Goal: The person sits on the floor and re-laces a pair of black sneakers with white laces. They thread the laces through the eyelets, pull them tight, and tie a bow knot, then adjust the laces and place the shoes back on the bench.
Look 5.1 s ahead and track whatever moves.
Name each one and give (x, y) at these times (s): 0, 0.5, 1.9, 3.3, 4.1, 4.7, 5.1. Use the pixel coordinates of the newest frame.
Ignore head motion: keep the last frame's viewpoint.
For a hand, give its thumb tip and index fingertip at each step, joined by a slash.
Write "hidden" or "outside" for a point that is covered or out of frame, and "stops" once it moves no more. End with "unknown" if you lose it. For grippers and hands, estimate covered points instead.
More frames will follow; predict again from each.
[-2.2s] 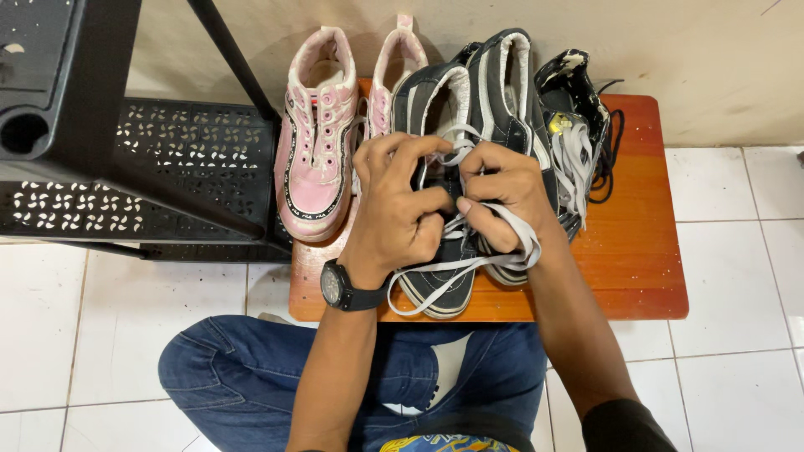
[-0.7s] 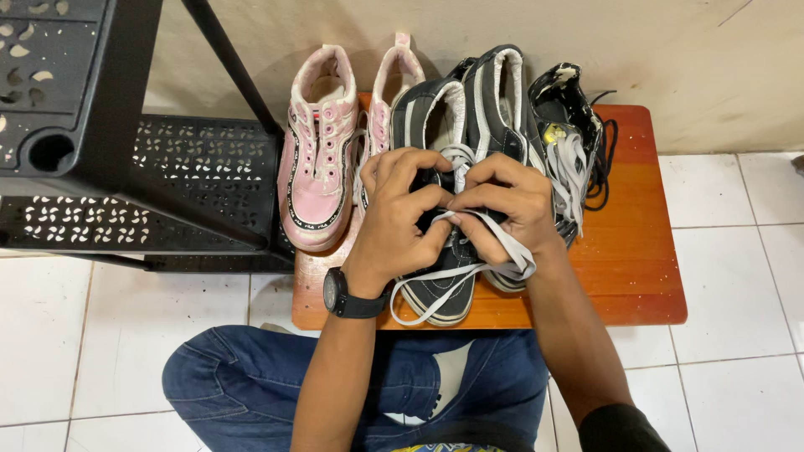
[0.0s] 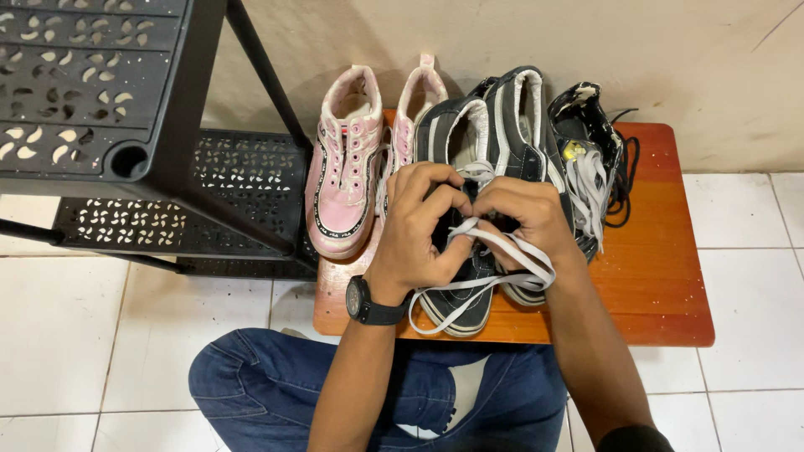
white flat shoelace: (492, 264) (481, 259) (469, 265) (474, 266) (485, 261) (478, 255) (486, 261)
left hand: (462, 237)/(459, 214) (461, 233)/(462, 218) (465, 222)/(460, 204) (476, 236)/(479, 216) (475, 230)/(470, 205) (462, 209)/(460, 191) (476, 230)/(465, 198)
right hand: (467, 220)/(472, 213) (479, 217)/(480, 207) (474, 234)/(473, 221) (488, 196)/(492, 192) (483, 191)/(490, 185) (466, 224)/(467, 209) (487, 191)/(489, 185)

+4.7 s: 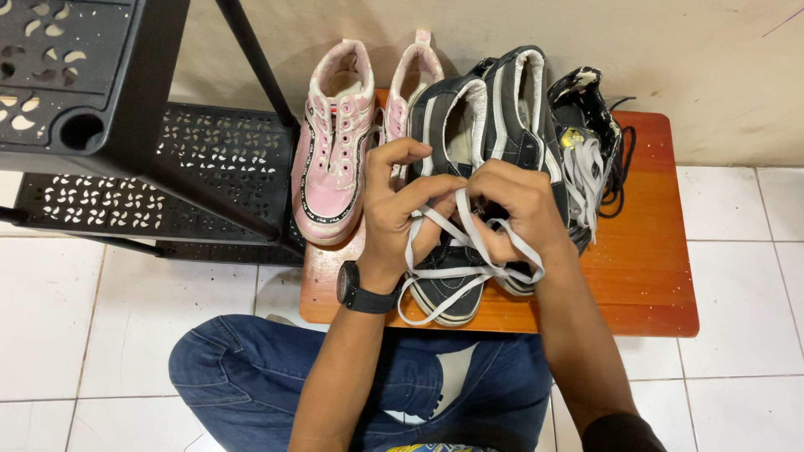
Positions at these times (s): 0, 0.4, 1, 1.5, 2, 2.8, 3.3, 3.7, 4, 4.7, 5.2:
white flat shoelace: (475, 245) (483, 251) (458, 258) (455, 266) (457, 268) (453, 263) (451, 264) (468, 277) (465, 282) (453, 268) (454, 274)
left hand: (460, 197)/(458, 178) (474, 218)/(464, 185) (457, 194)/(457, 174) (461, 234)/(458, 195) (454, 227)/(432, 216) (453, 212)/(458, 197) (450, 221)/(447, 207) (451, 251)/(457, 199) (439, 269)/(460, 198) (465, 197)/(460, 187) (467, 205)/(463, 187)
right hand: (463, 213)/(465, 197) (486, 179)/(489, 173) (466, 206)/(462, 188) (464, 242)/(472, 225) (460, 237)/(463, 222) (520, 275)/(480, 218) (455, 228)/(461, 205) (463, 211)/(471, 205) (470, 208)/(474, 204) (472, 223)/(477, 202) (469, 209)/(473, 205)

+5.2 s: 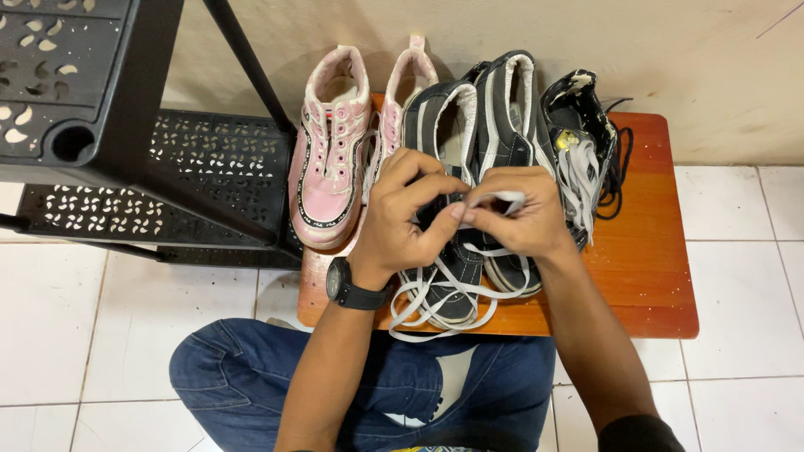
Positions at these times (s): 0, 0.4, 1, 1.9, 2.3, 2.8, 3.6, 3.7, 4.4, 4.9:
white flat shoelace: (450, 276) (468, 252) (474, 249) (478, 248) (477, 249) (482, 224) (475, 218) (473, 219) (480, 211) (478, 208)
left hand: (461, 208)/(457, 191) (455, 212)/(452, 208) (464, 218)/(452, 207) (460, 200)/(453, 189) (460, 220)/(453, 219) (459, 199)/(456, 192) (453, 194)/(449, 189) (452, 189)/(445, 187) (461, 206)/(455, 199) (461, 207)/(451, 194)
right hand: (464, 212)/(469, 208) (460, 225)/(468, 202) (466, 208)/(477, 208) (461, 211)/(471, 209) (486, 189)/(496, 190) (456, 225)/(465, 218) (449, 228)/(468, 214) (447, 224)/(461, 214) (458, 221)/(475, 204) (465, 209)/(472, 210)

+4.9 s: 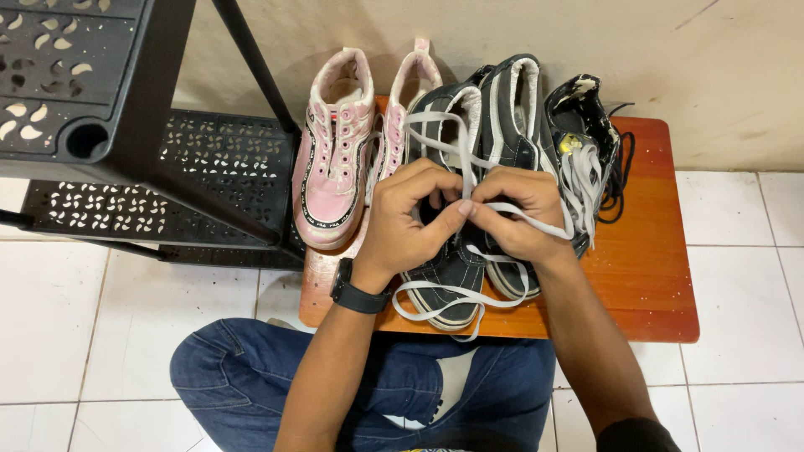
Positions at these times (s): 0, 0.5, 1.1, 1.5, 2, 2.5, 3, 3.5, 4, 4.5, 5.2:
white flat shoelace: (484, 207) (478, 221) (493, 206) (491, 199) (493, 207) (500, 215) (507, 263) (493, 194) (497, 218) stops
left hand: (467, 206)/(458, 192) (462, 196)/(461, 189) (468, 201)/(473, 185) (480, 219)/(471, 190) (478, 214)/(472, 197) (474, 229)/(481, 195) (484, 312)/(477, 293) (478, 245)/(488, 222) (484, 237)/(478, 224) (487, 220)/(487, 208) (486, 243)/(479, 235)
right hand: (470, 208)/(477, 209) (458, 248)/(470, 209) (526, 155)/(521, 162) (499, 212)/(504, 184) (492, 237)/(499, 221) (480, 261)/(491, 240) (489, 260)/(503, 250) (489, 231)/(495, 231) (484, 223)/(488, 220) (473, 233)/(486, 227) (494, 220)/(500, 215)

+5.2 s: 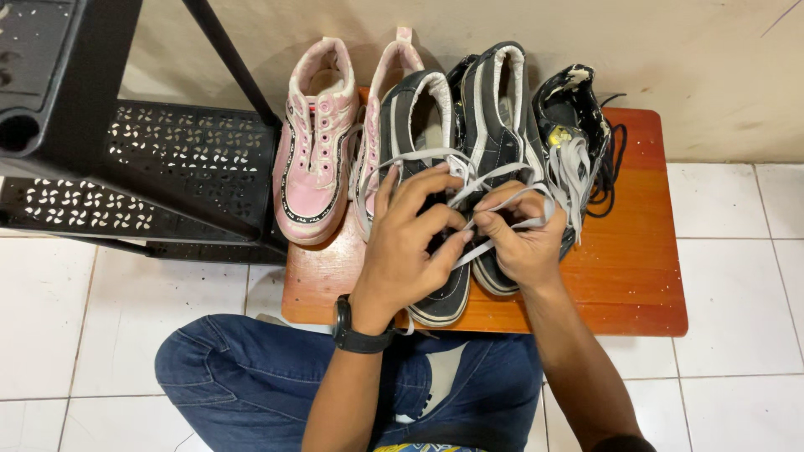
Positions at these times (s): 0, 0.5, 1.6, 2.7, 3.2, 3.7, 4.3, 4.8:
white flat shoelace: (484, 207) (474, 198) (484, 200) (490, 214) (479, 202) (509, 202) (482, 190) (503, 196)
left hand: (468, 235)/(461, 227) (469, 224)/(461, 205) (471, 233)/(465, 210) (469, 238)/(462, 224) (473, 231)/(464, 210) (472, 236)/(469, 215) (454, 202)/(450, 195) (462, 237)/(463, 229)
right hand: (478, 212)/(484, 207) (458, 226)/(471, 227) (478, 208)/(485, 207) (505, 207)/(512, 201) (455, 230)/(464, 218) (525, 196)/(530, 189) (454, 233)/(461, 223) (490, 213)/(500, 196)

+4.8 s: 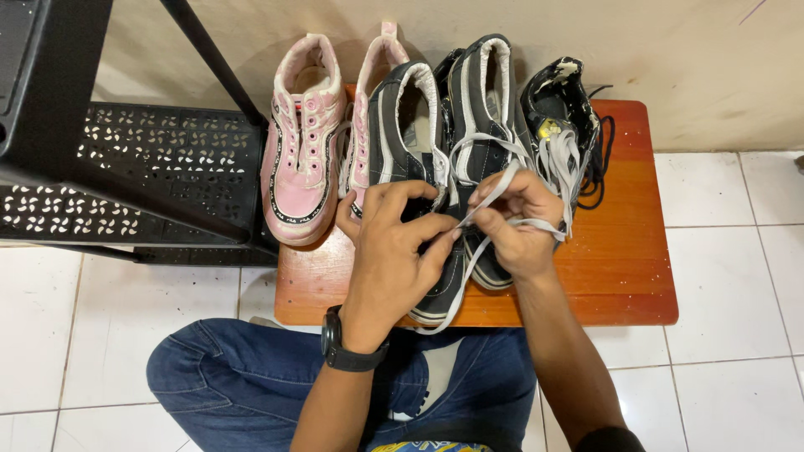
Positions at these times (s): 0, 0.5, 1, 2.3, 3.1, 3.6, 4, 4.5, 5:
white flat shoelace: (492, 195) (455, 182) (498, 196) (497, 258) (427, 243) (451, 226) (460, 225) (450, 206) (466, 205)
left hand: (453, 237)/(454, 228) (433, 205)/(432, 193) (464, 236)/(456, 226) (435, 246)/(447, 224) (398, 232)/(430, 226) (427, 262)/(414, 233) (395, 223)/(403, 253) (269, 213)/(288, 241) (215, 227)/(246, 215)
right hand: (480, 212)/(489, 195) (444, 229)/(449, 219) (519, 187)/(526, 184) (481, 258)/(466, 243) (448, 244)/(431, 220) (448, 225)/(447, 224) (467, 231)/(464, 245) (590, 187)/(584, 224) (684, 186)/(644, 200)

